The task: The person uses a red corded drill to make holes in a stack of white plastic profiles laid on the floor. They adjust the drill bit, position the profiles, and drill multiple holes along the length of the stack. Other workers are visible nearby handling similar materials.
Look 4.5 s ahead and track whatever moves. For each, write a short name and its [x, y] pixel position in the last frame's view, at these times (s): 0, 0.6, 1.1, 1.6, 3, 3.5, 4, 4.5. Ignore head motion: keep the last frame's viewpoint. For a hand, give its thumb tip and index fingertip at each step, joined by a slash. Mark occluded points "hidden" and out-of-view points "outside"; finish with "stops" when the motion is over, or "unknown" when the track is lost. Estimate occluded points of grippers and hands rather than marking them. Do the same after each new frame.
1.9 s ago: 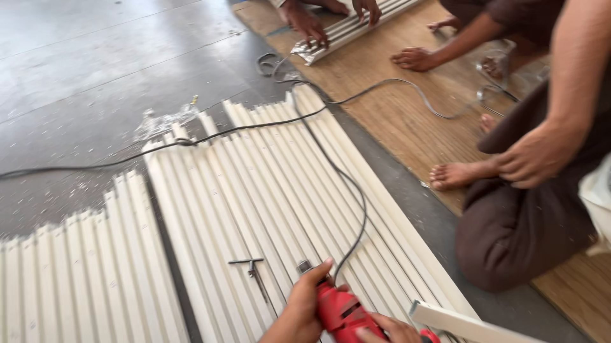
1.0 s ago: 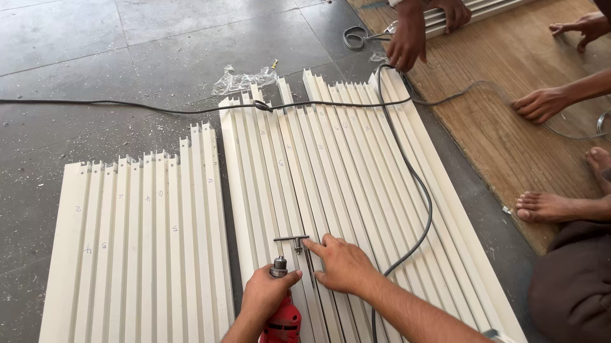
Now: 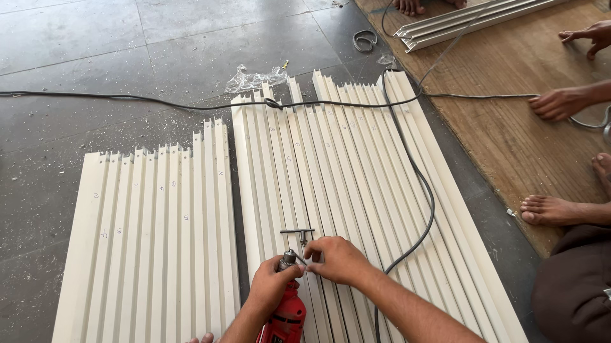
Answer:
red corded drill: [285, 314] [286, 318] [286, 320] [285, 321] [294, 321] stops
metal drill bit: [301, 260] [310, 241] [304, 237] [302, 238] [309, 240] [308, 240] [308, 241] [305, 246]
left hand: [300, 268]/[297, 271] [294, 268]/[300, 270] [297, 269]/[302, 268] [296, 268]/[303, 267] [304, 269]/[299, 261] [306, 270]/[295, 257] [307, 271]/[292, 260] [314, 268]/[291, 252]
right hand: [308, 270]/[310, 259] [313, 243]/[314, 236] [312, 221]/[307, 223] [311, 220]/[307, 225] [313, 225]/[310, 228] [314, 225]/[309, 229] [316, 225]/[311, 229] [311, 234]/[306, 235]

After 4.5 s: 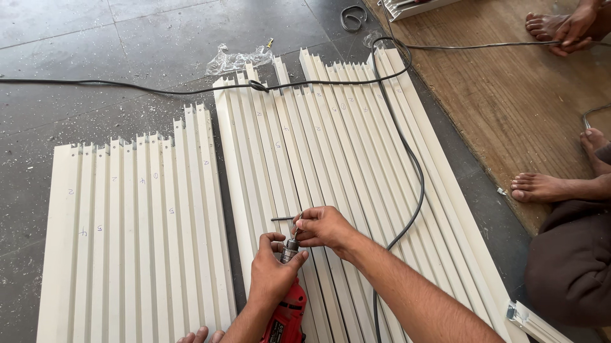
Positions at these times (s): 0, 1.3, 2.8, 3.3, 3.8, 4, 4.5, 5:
red corded drill: [289, 307] [284, 294] [304, 262] [307, 263] [304, 263] [301, 265] [304, 265] [302, 258]
metal drill bit: [295, 232] [282, 218] [308, 185] [304, 186] [305, 183] [307, 185] [299, 183] [298, 178]
T-shaped chuck key: [284, 219] [291, 216] [317, 186] [314, 188] [315, 192] [315, 199] [312, 196] [328, 198]
left hand: [305, 254]/[281, 239] [283, 235]/[276, 233] [300, 198]/[305, 200] [297, 199]/[306, 203] [299, 194]/[309, 203] [300, 196]/[309, 206] [290, 197]/[303, 204] [294, 189]/[306, 194]
right hand: [301, 219]/[296, 221] [297, 225]/[302, 213] [313, 202]/[317, 199] [309, 197]/[308, 204] [317, 212]/[311, 194] [319, 201]/[310, 193] [306, 196]/[310, 203] [324, 201]/[321, 198]

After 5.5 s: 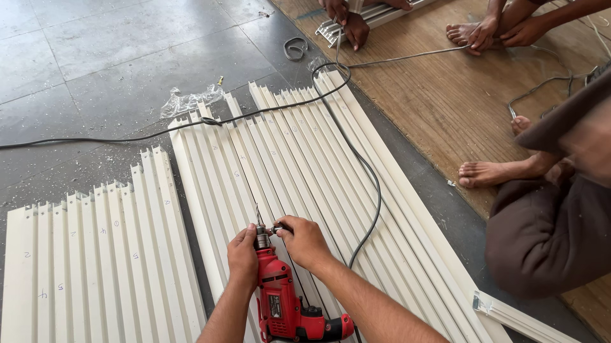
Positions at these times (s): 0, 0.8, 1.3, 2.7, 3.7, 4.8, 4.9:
red corded drill: [277, 293] [280, 302] [288, 291] [261, 225] [306, 282] [319, 300] [323, 305]
metal drill bit: [258, 213] [261, 217] [268, 209] [260, 209] [291, 209] [317, 223] [317, 222]
T-shaped chuck key: [279, 228] [266, 239] [291, 234] [280, 230] [304, 224] hidden hidden
left hand: [251, 225]/[264, 229] [253, 229]/[268, 237] [271, 222]/[273, 221] [266, 212]/[270, 211] [301, 237]/[301, 228] [319, 256]/[313, 243] [321, 253]/[312, 242]
right hand: [277, 231]/[278, 224] [275, 236]/[266, 232] [289, 222]/[282, 227] [274, 229]/[276, 227] [304, 226]/[302, 223] [305, 241]/[303, 238] [311, 239]/[303, 239]

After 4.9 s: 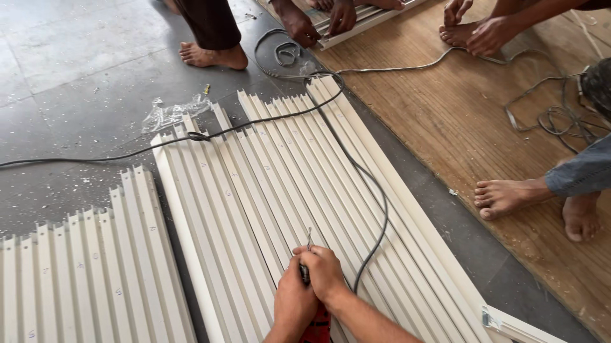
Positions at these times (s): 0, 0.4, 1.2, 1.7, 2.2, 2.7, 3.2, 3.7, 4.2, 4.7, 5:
red corded drill: [318, 329] [319, 328] [309, 318] [310, 321] [312, 326] [316, 337] [308, 328] [311, 327] [314, 330] [313, 323] [306, 301]
metal drill bit: [309, 238] [302, 243] [292, 236] [294, 234] [295, 241] [298, 242] [294, 243] [298, 240] [300, 238] [299, 235] [294, 232]
T-shaped chuck key: hidden [327, 268] [302, 255] [302, 257] [301, 259] [315, 255] [327, 251] [314, 260] hidden hidden hidden
left hand: [315, 272]/[305, 259] [316, 268]/[294, 261] [295, 263]/[296, 252] [288, 268]/[298, 251] [289, 259]/[303, 256] [297, 253]/[302, 266] [295, 259]/[297, 260] [294, 255]/[306, 257] [291, 254]/[309, 258] [290, 252]/[304, 254] [284, 252]/[294, 254]
right hand: [303, 257]/[295, 257] [339, 240]/[318, 246] [304, 258]/[304, 255] [305, 257]/[307, 256] [308, 262]/[309, 261] [303, 264]/[311, 271] [325, 248]/[327, 259] [313, 261]/[320, 266] [313, 263]/[311, 257] [309, 263]/[309, 259] [301, 260]/[303, 257]

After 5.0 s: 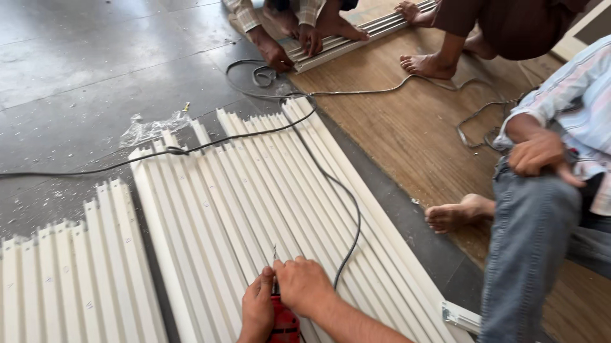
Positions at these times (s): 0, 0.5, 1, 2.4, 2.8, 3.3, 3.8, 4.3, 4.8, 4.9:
red corded drill: [284, 322] [285, 331] [286, 340] [288, 338] [286, 339] [287, 326] [288, 332] [289, 339] outside outside
metal drill bit: [275, 252] [276, 256] [281, 255] [277, 262] [275, 268] [276, 267] [286, 267] stops
T-shaped chuck key: hidden hidden hidden [288, 279] hidden hidden hidden [287, 290] [309, 274] [308, 277]
left hand: [265, 271]/[274, 274] [274, 263]/[275, 275] [278, 265]/[281, 288] [273, 277]/[288, 278] [280, 282]/[287, 289] [276, 280]/[284, 291] [279, 273]/[286, 301] [282, 276]/[289, 301] [278, 275]/[287, 287] [293, 286]/[291, 289]
right hand: [280, 277]/[283, 275] [284, 277]/[291, 278] [282, 280]/[289, 290] [300, 284]/[293, 280] [292, 288]/[289, 285] [285, 291]/[288, 287] [287, 286]/[294, 287] [286, 293]/[294, 296] [301, 276]/[306, 287] [305, 278]/[311, 287]

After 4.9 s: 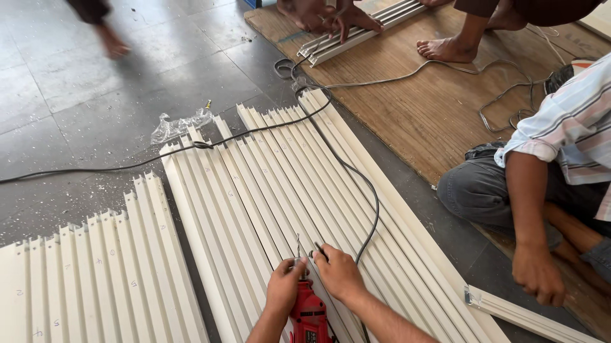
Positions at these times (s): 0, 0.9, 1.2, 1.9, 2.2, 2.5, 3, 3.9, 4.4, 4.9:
red corded drill: [308, 316] [304, 319] [306, 323] [306, 333] [311, 339] [308, 340] [308, 326] [308, 300] [290, 269] [285, 236]
metal drill bit: [298, 246] [289, 248] [293, 249] [303, 251] [299, 253] [303, 248] [298, 248] [256, 220] [226, 201] [217, 170]
T-shaped chuck key: [319, 252] [306, 265] [302, 267] hidden hidden hidden [314, 269] [422, 211] [426, 187] [426, 187]
left hand: [305, 260]/[304, 264] [286, 266]/[294, 265] [290, 266]/[298, 263] [295, 262]/[307, 274] [293, 259]/[304, 276] [305, 256]/[306, 281] [303, 256]/[301, 282] [291, 247]/[290, 253] [249, 201]/[250, 216] [252, 173]/[251, 191]
right hand: [316, 252]/[322, 260] [307, 269]/[307, 268] [313, 266]/[308, 264] [310, 274]/[309, 272] [310, 273]/[310, 272] [308, 271]/[313, 277] [309, 270]/[311, 281] [380, 225]/[405, 212] [336, 276]/[326, 253] [328, 247]/[322, 228]

